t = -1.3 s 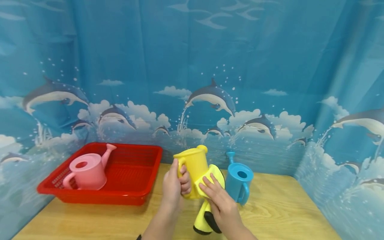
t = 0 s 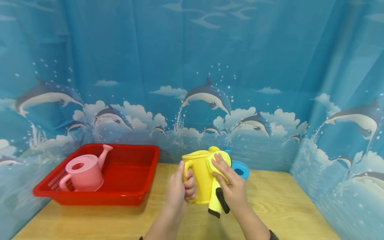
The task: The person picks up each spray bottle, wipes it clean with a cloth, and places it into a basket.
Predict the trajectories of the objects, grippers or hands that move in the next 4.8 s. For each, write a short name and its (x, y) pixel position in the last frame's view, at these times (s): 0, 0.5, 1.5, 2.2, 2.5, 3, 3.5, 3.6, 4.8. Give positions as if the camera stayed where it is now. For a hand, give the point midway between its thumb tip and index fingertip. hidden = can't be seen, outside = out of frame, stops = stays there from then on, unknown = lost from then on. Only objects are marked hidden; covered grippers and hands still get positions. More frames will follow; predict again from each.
yellow watering can: (200, 177) (190, 170) (196, 172) (193, 168) (194, 168) (202, 172) (202, 173) stops
yellow cloth with black trim: (218, 185) (209, 203) (216, 176) (212, 197) (212, 204) (219, 191) (219, 181) (217, 183) (217, 192)
left hand: (183, 169) (168, 163) (173, 167) (168, 163) (170, 163) (177, 168) (178, 169) (177, 169) (170, 167)
right hand: (211, 168) (204, 189) (211, 154) (208, 174) (212, 182) (219, 165) (220, 151) (218, 154) (218, 161)

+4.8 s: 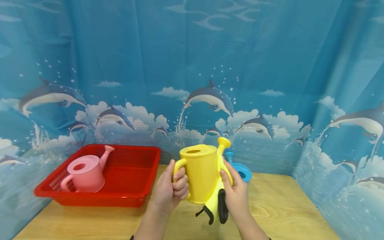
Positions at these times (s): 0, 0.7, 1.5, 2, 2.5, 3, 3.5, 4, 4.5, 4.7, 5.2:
yellow watering can: (201, 173) (200, 173) (197, 171) (204, 174) (206, 177) (202, 174) (193, 167) (196, 170) (199, 171) (198, 170) (192, 167)
yellow cloth with black trim: (219, 195) (218, 188) (215, 210) (225, 198) (229, 185) (227, 201) (228, 205) (238, 196) (246, 188) stops
left hand: (171, 169) (173, 169) (166, 170) (172, 173) (175, 175) (172, 173) (166, 168) (178, 172) (192, 181) (196, 183) (195, 187)
right hand: (220, 164) (219, 156) (217, 177) (225, 164) (231, 154) (221, 166) (221, 174) (238, 166) (250, 161) stops

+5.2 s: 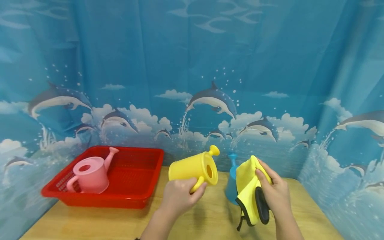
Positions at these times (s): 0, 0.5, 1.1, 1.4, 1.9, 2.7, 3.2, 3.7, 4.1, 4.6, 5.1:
yellow watering can: (194, 169) (196, 170) (198, 178) (203, 184) (211, 190) (202, 186) (198, 186) (210, 212) (213, 217) (210, 212) (206, 204)
yellow cloth with black trim: (251, 191) (253, 191) (253, 191) (254, 191) (251, 192) (233, 209) (229, 214) (226, 211) (229, 213) (239, 222) (239, 220)
left hand: (197, 190) (198, 194) (198, 197) (202, 203) (211, 212) (210, 209) (211, 209) (213, 213) (214, 216) (212, 214) (211, 213)
right hand: (256, 163) (258, 163) (259, 163) (259, 163) (253, 168) (220, 197) (211, 195) (193, 190) (193, 190) (206, 200) (209, 197)

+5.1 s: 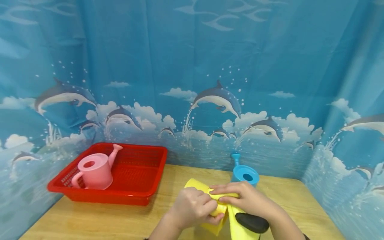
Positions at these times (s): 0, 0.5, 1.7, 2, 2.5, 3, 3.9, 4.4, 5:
yellow watering can: (210, 203) (212, 213) (207, 199) (205, 198) (201, 191) (200, 189) (200, 192) (202, 193) (196, 190)
yellow cloth with black trim: (243, 219) (229, 205) (244, 214) (238, 208) (228, 190) (216, 178) (238, 200) (228, 192) (230, 193)
left hand: (215, 212) (214, 213) (205, 215) (205, 217) (200, 206) (198, 202) (193, 200) (196, 204) (185, 199)
right hand: (213, 196) (197, 184) (221, 187) (212, 182) (196, 171) (187, 167) (216, 175) (200, 170) (199, 172)

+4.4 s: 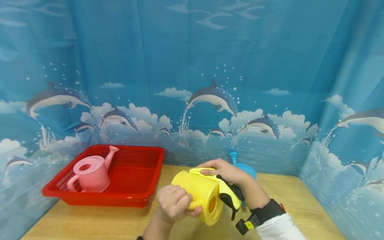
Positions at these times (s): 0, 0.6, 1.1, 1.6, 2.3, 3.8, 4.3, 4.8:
yellow watering can: (198, 193) (192, 190) (190, 192) (189, 190) (185, 189) (172, 178) (168, 178) (157, 169)
yellow cloth with black trim: (225, 191) (227, 192) (230, 207) (237, 204) (234, 201) (252, 201) (256, 203) (257, 203)
left hand: (192, 205) (181, 200) (177, 201) (177, 201) (171, 197) (155, 176) (146, 165) (131, 163)
right hand: (196, 170) (196, 172) (205, 184) (215, 187) (208, 185) (240, 178) (247, 179) (251, 179)

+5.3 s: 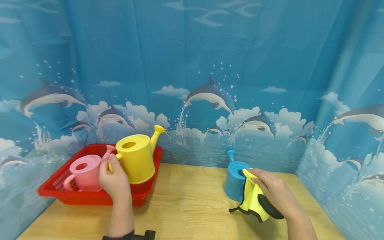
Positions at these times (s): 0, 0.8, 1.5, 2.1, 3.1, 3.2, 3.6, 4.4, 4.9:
yellow watering can: (137, 159) (127, 168) (115, 169) (113, 172) stops
yellow cloth with black trim: (256, 199) (256, 199) (256, 199) (256, 199) (270, 201) (272, 201) (275, 200) stops
left hand: (110, 153) (105, 159) (98, 169) (98, 175) (96, 190) unknown
right hand: (249, 175) (250, 175) (252, 175) (252, 175) (262, 174) (263, 174) (266, 174) stops

